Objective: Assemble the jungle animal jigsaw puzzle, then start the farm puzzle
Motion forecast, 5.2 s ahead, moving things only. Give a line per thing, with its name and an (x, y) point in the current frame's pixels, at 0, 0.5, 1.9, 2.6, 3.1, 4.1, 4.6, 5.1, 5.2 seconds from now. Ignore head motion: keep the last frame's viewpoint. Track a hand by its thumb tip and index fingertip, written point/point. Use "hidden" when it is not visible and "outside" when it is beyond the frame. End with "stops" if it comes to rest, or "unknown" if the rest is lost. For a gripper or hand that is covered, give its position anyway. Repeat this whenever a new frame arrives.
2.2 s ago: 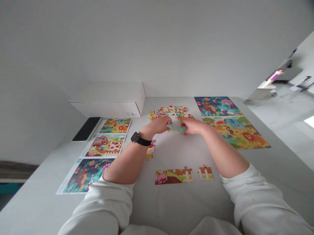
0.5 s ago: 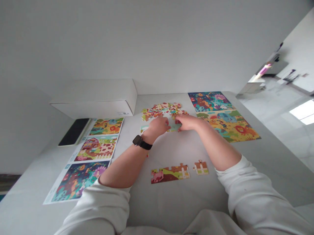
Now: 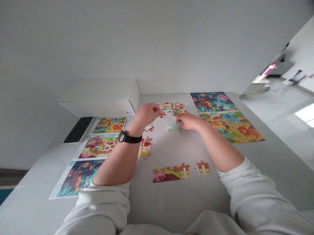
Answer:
left hand: (160, 112)/(159, 113) (148, 121)/(147, 118) (158, 121)/(160, 116) (162, 124)/(163, 116) (148, 115)/(153, 115) (149, 112)/(153, 111) (151, 113)/(154, 111) stops
right hand: (179, 127)/(177, 124) (175, 131)/(174, 126) (177, 132)/(175, 126) (176, 128)/(175, 125) (177, 121)/(176, 120) (168, 113)/(167, 115) (167, 113)/(165, 112) (169, 119)/(166, 113) (170, 116)/(168, 113)

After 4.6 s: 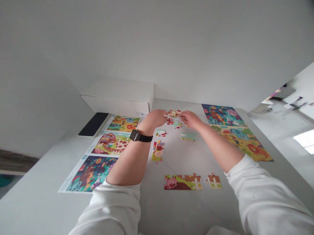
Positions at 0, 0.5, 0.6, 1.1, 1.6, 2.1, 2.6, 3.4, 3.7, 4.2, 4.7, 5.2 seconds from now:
sky puzzle piece with red corner: (179, 121) (177, 122) (177, 122) (187, 124) (183, 126) (181, 130) (180, 131) (179, 131) (176, 135) stops
left hand: (166, 118)/(168, 116) (167, 118)/(169, 117) (168, 118)/(170, 116) (182, 123)/(181, 123) (177, 126)/(176, 125) (176, 129)/(176, 128) (174, 132)/(173, 132) (175, 133)/(171, 130) (165, 122)/(163, 122) (158, 136)/(160, 132) stops
right hand: (180, 120)/(177, 119) (181, 126)/(178, 120) (182, 124)/(180, 120) (189, 124)/(192, 123) (187, 126)/(187, 127) (186, 128)/(185, 130) (187, 137)/(186, 133) (187, 137)/(185, 134) (185, 136)/(184, 133) (180, 139)/(179, 134) stops

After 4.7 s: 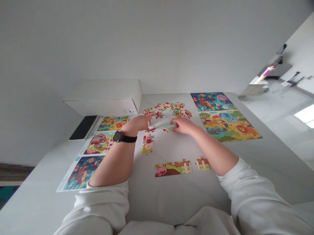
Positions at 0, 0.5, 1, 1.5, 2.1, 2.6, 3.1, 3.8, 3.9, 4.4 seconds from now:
left hand: (148, 131)/(150, 126) (147, 129)/(150, 125) (146, 139)/(149, 135) (150, 141)/(151, 138) (152, 121)/(149, 129) (151, 110)/(152, 102) (151, 113)/(150, 110) (157, 106)/(157, 104) (163, 106)/(163, 101) (163, 108)/(166, 106)
right hand: (172, 130)/(171, 125) (172, 130)/(171, 125) (181, 117)/(180, 113) (187, 118)/(184, 117) (189, 115)/(187, 115) (188, 115)/(185, 113) stops

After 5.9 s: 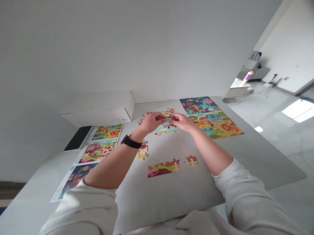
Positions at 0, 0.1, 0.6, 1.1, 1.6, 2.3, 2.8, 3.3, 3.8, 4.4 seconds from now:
sky puzzle piece with white cloud: (168, 120) (170, 121) (170, 123) (182, 121) (180, 126) (180, 126) (179, 126) (180, 125) (181, 126) (182, 128)
left hand: (166, 120)/(164, 120) (169, 122)/(167, 120) (169, 126)/(166, 125) (169, 134)/(171, 130) (170, 137)/(172, 133) (171, 137)/(172, 132) (171, 138)/(172, 132) (171, 138)/(172, 132) (172, 138)/(173, 132) (135, 112)/(135, 108)
right hand: (168, 121)/(168, 119) (170, 122)/(171, 120) (171, 123)/(173, 122) (183, 119)/(184, 118) (182, 124)/(181, 124) (181, 126)/(182, 124) (181, 127)/(182, 124) (178, 127)/(180, 125) (178, 127)/(181, 124) (186, 119)/(183, 117)

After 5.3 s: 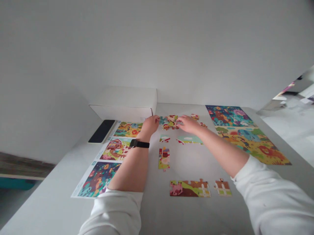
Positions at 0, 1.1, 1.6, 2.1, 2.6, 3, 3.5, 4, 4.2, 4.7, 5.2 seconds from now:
red barn roof puzzle piece: hidden (168, 125) (183, 125) (181, 129) (180, 128) (180, 128) (179, 129) (177, 128) (177, 129) (172, 138) (172, 139)
left hand: (158, 121)/(160, 120) (154, 117)/(156, 117) (167, 126)/(167, 128) (183, 127)/(181, 126) (178, 124)/(176, 126) (178, 123)/(176, 126) (176, 124)/(176, 126) (174, 123)/(172, 126) (172, 124)/(171, 127) (167, 134)/(165, 134) (169, 136)/(166, 134)
right hand: (178, 125)/(176, 122) (169, 124)/(164, 122) (183, 123)/(183, 119) (183, 125)/(182, 122) (184, 123)/(184, 125) (186, 122)/(185, 122) (187, 122)/(185, 120) (180, 132)/(178, 128) (180, 133)/(177, 129) (177, 140)/(172, 138) (176, 141)/(171, 138)

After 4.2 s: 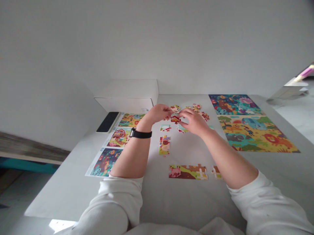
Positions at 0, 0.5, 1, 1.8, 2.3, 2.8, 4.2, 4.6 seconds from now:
red barn roof puzzle piece: (176, 117) (172, 128) stops
left hand: (171, 113)/(170, 116) (167, 124)/(166, 124) (169, 126)/(167, 124) (170, 126)/(168, 125) (170, 127)/(168, 124) (173, 130)/(170, 122) (170, 112)/(168, 116) (165, 109)/(166, 111)
right hand: (179, 122)/(176, 118) (177, 129)/(172, 128) (176, 130)/(172, 128) (178, 129)/(175, 127) (178, 130)/(176, 127) (178, 129)/(177, 129) (185, 121)/(182, 115) (200, 107)/(199, 107)

